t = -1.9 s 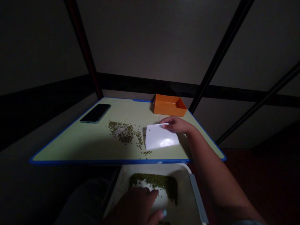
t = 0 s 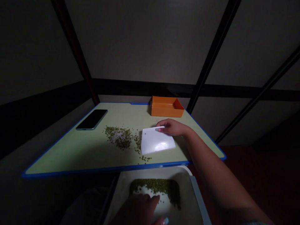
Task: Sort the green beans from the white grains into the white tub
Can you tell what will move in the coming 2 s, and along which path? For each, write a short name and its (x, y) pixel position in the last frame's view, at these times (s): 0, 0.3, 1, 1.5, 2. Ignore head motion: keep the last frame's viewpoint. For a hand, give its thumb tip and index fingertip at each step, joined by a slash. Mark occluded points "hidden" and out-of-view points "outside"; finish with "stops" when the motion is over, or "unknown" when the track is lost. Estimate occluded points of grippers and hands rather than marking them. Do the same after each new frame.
white plastic scraper: (157, 141) (157, 141) (154, 141) (153, 148) (153, 149)
right hand: (156, 131)/(157, 132) (156, 133)/(157, 133) (155, 135)/(157, 134) (153, 142)/(157, 141) (154, 143)/(157, 141)

